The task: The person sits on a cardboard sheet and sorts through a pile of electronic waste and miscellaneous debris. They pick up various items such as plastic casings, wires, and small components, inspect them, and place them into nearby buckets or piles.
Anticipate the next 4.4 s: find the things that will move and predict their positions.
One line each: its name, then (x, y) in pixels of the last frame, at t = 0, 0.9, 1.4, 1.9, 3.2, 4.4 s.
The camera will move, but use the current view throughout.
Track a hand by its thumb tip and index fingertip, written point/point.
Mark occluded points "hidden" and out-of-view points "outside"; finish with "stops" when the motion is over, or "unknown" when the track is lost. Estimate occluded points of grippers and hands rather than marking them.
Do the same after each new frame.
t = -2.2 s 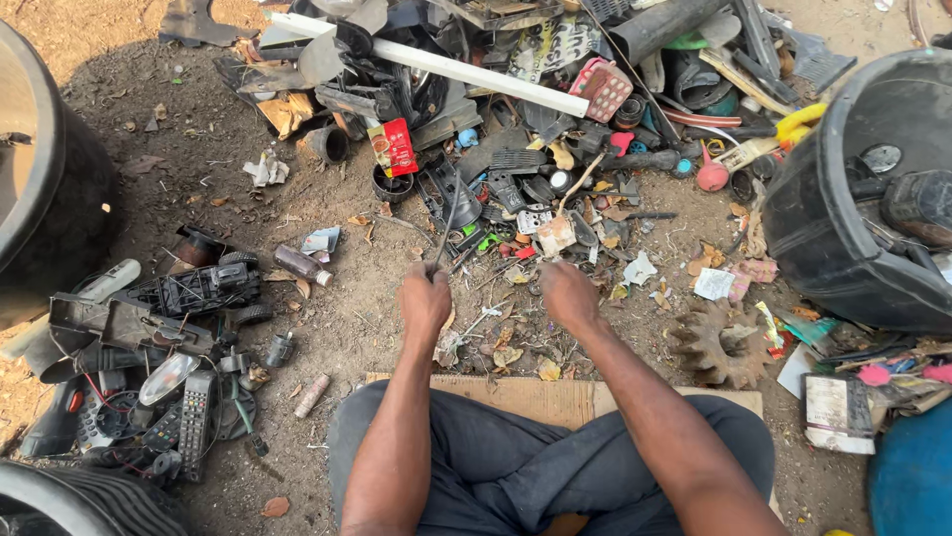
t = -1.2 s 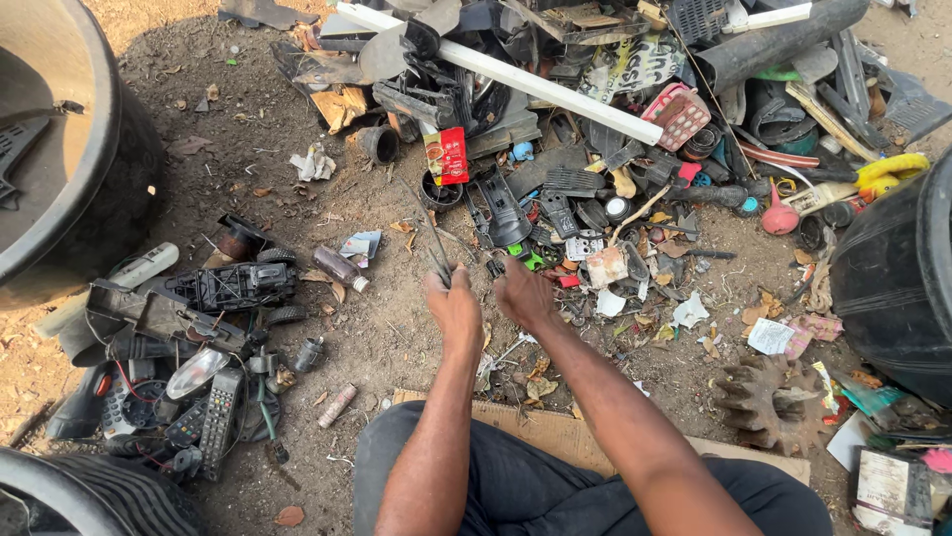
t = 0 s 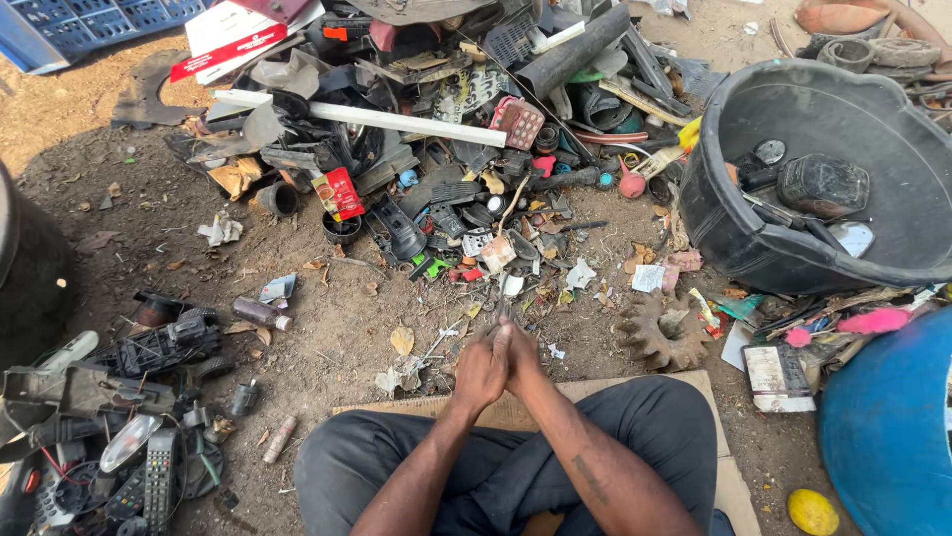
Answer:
dirty pinkish-white plastic piece: (498, 253) (535, 248) hidden hidden hidden hidden
left hand: (499, 329)/(504, 340) (447, 293)/(454, 305) (458, 293)/(460, 313) (457, 300)/(453, 310) (464, 311)/(458, 314) (452, 305)/(457, 298)
right hand: (507, 319)/(495, 326) (545, 250)/(543, 237) (725, 207)/(716, 203) (563, 230)/(561, 226) (559, 258)/(553, 247) (472, 316)/(468, 292)

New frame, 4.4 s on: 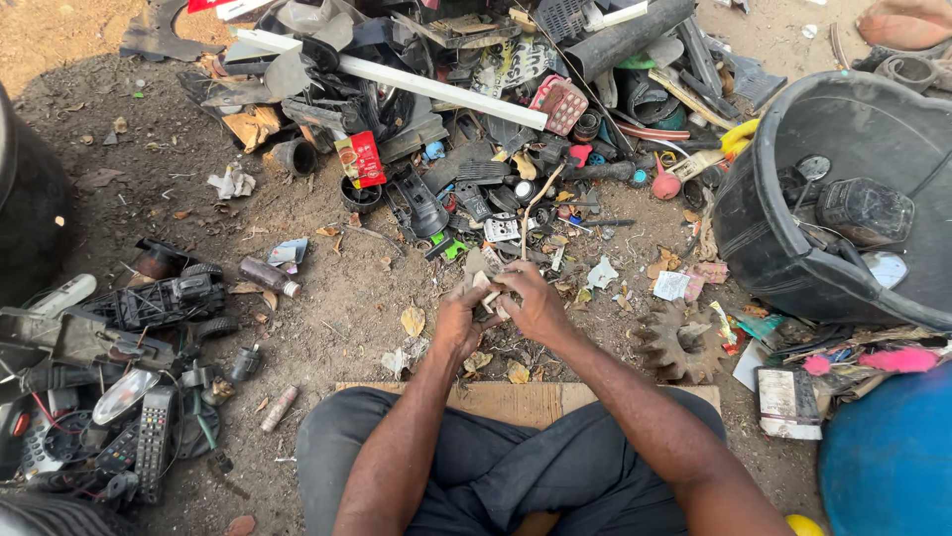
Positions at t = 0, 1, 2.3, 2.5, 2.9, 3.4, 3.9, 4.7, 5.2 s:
long black plastic casing: (418, 203) (418, 203) (572, 265) (680, 326) hidden hidden hidden hidden hidden
small white plate with black markings: (501, 229) (501, 229) (501, 229) (501, 229) (501, 229) (489, 228) (593, 235) hidden hidden
left hand: (480, 286)/(485, 279) (466, 295)/(481, 292) (390, 274)/(389, 265) (398, 272)/(395, 263) (413, 280)/(411, 269) (413, 270)/(412, 263) (409, 266)/(410, 259) (467, 218)/(458, 207) (480, 262)/(477, 246)
right hand: (500, 300)/(499, 276) (686, 332)/(689, 313) (614, 260)/(628, 248) (726, 333)/(734, 311) (783, 348)/(790, 336) (479, 232)/(507, 232) (612, 241)/(616, 235) (503, 301)/(506, 286) (507, 283)/(519, 267)

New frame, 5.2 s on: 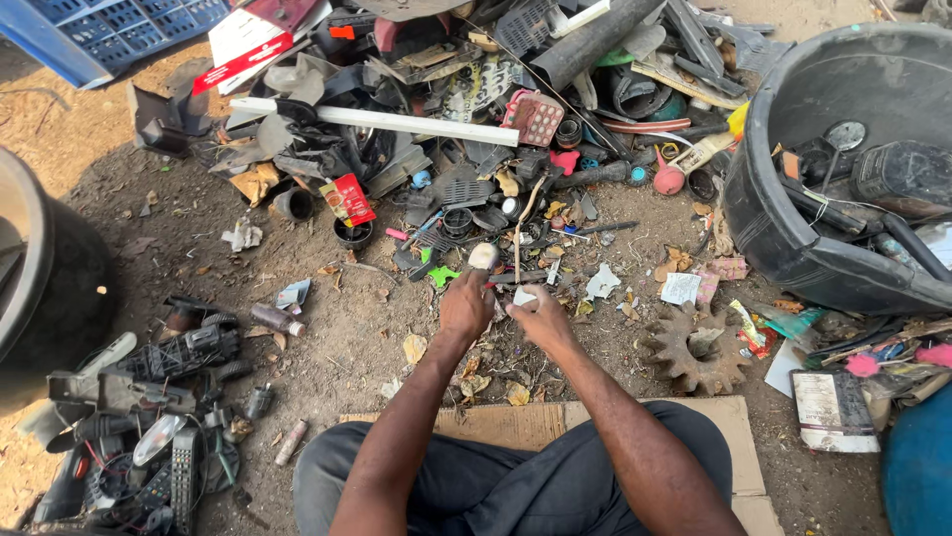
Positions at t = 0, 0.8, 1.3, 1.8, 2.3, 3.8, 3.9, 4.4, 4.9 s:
small round blue and white container: (483, 258) (499, 270) (596, 272) (743, 347) outside hidden hidden hidden hidden
curved dark gray plastic cover: hidden hidden hidden hidden hidden hidden hidden (444, 259) (494, 328)
left hand: (485, 289)/(482, 272) (514, 295)/(495, 250) (469, 359)/(447, 330) (498, 355)/(479, 330) (499, 352)/(480, 326) (358, 194)/(309, 192) (350, 199)/(335, 198) (441, 279)/(441, 266) (389, 173)/(393, 175)
right hand: (510, 308)/(524, 289) (505, 294)/(506, 276) (589, 284)/(595, 269) (730, 357)/(759, 339) outside (481, 400)/(477, 370) (482, 402)/(478, 372) (479, 361)/(485, 326) (506, 319)/(517, 301)

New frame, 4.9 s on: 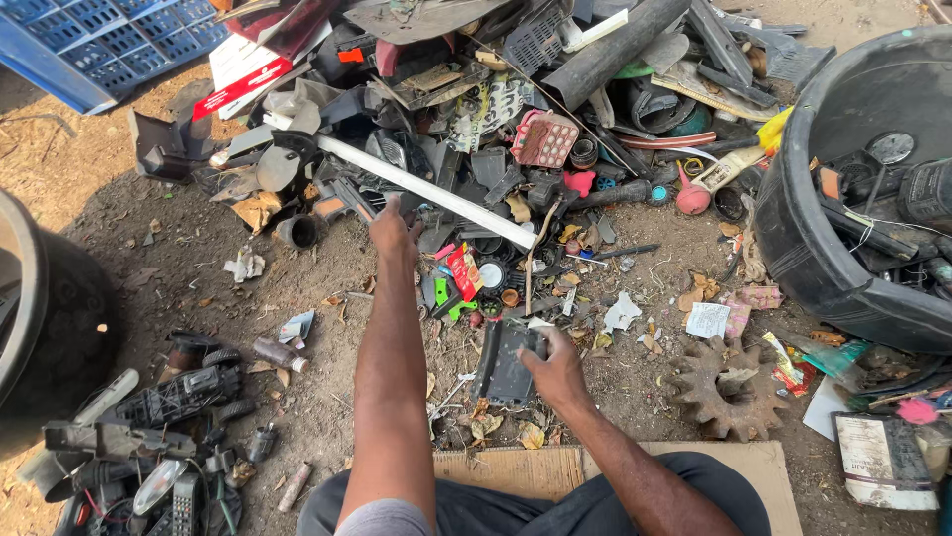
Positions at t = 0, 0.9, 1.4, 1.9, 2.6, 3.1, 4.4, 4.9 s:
long white plastic strip: (405, 180) (405, 180) (405, 180) (405, 180) (405, 180) (405, 180) (405, 180) (413, 207)
curved dark gray plastic cover: (509, 362) (530, 338) (531, 349) (523, 369) (529, 388) (677, 362) (476, 394) (479, 381)
olive-gray vented plastic housing: hidden (358, 323) outside outside stops
crumpled black plastic bag: hidden hidden (458, 278) (473, 267) (510, 336) (900, 368) stops
left hand: (395, 199)/(400, 199) (392, 363)/(390, 368) outside (450, 286)/(422, 252) (428, 389)/(435, 377) (470, 350)/(473, 344) (460, 380)/(459, 373) (469, 369)/(448, 357)
right hand: (521, 353)/(532, 332) (545, 335)/(560, 318) (536, 340)/(552, 316) (529, 358)/(540, 336) (544, 370)/(535, 354) (687, 341)/(694, 319) (496, 342)/(503, 327) (546, 262)/(538, 269)

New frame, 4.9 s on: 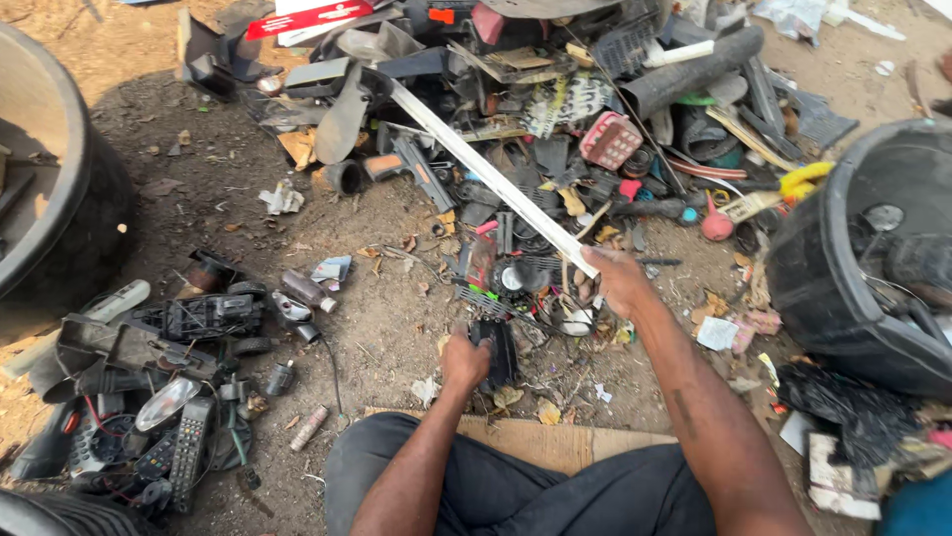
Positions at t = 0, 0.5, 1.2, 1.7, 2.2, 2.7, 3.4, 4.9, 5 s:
long white plastic strip: (485, 171) (550, 302) outside outside outside outside hidden hidden hidden
curved dark gray plastic cover: (494, 353) (491, 357) (507, 363) (501, 358) (498, 368) (548, 379) (585, 373) hidden hidden
black slotted plastic grille: (482, 299) (482, 299) (482, 299) (482, 299) (482, 299) (482, 299) (482, 299) (441, 314) (442, 314)
left hand: (487, 340)/(465, 326) (488, 347)/(475, 340) (506, 353)/(488, 344) (498, 349)/(480, 350) (496, 358)/(490, 359) (530, 367)/(525, 364) (499, 345)/(493, 335) (455, 308)/(455, 305) (457, 311)/(458, 308)
right hand: (583, 250)/(570, 256) (622, 352)/(594, 353) outside outside outside (558, 370)/(565, 345) (594, 376)/(591, 357) (515, 280)/(515, 267) (541, 261)/(550, 251)

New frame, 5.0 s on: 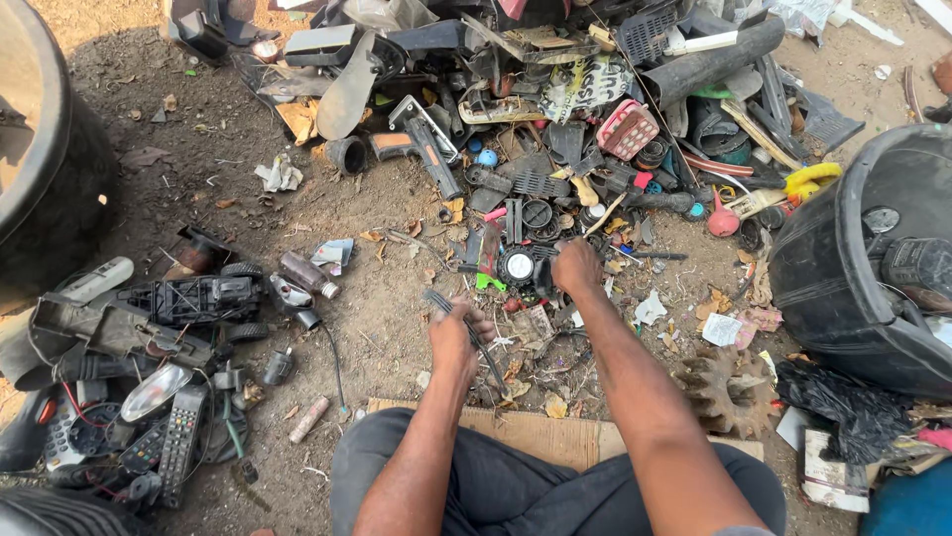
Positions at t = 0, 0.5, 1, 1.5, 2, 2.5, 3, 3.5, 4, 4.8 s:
red printed packet: (485, 249) (485, 249) (485, 249) (485, 249) (485, 249) (485, 249) (527, 291) (791, 337) (771, 334) (771, 334)
black slotted plastic grille: (445, 305) (467, 311) (460, 296) (459, 292) (237, 188) hidden hidden hidden hidden hidden
round black part with white label: (519, 265) (519, 265) (519, 265) (519, 265) (519, 265) (519, 265) (519, 265) (523, 263) (525, 261) (575, 306)
round black lid: (547, 277) (549, 278) (552, 278) (552, 278) (552, 278) (552, 278) (552, 278) (552, 278) (601, 301) hidden
left hand: (464, 305)/(465, 302) (482, 303)/(472, 297) (482, 292)/(472, 282) (464, 295)/(469, 285) (212, 228)/(234, 195) (469, 281)/(458, 269) (492, 297)/(502, 293) (524, 294)/(548, 261) (547, 285)/(535, 228) (472, 196)/(446, 190)
right hand: (552, 257)/(561, 246) (516, 285)/(518, 285) (538, 216)/(542, 194) (587, 380)/(580, 350) (572, 359)/(573, 330) (551, 365)/(549, 335) (555, 334)/(571, 291) (664, 332)/(693, 305) (602, 308)/(611, 287) (568, 323)/(591, 293)

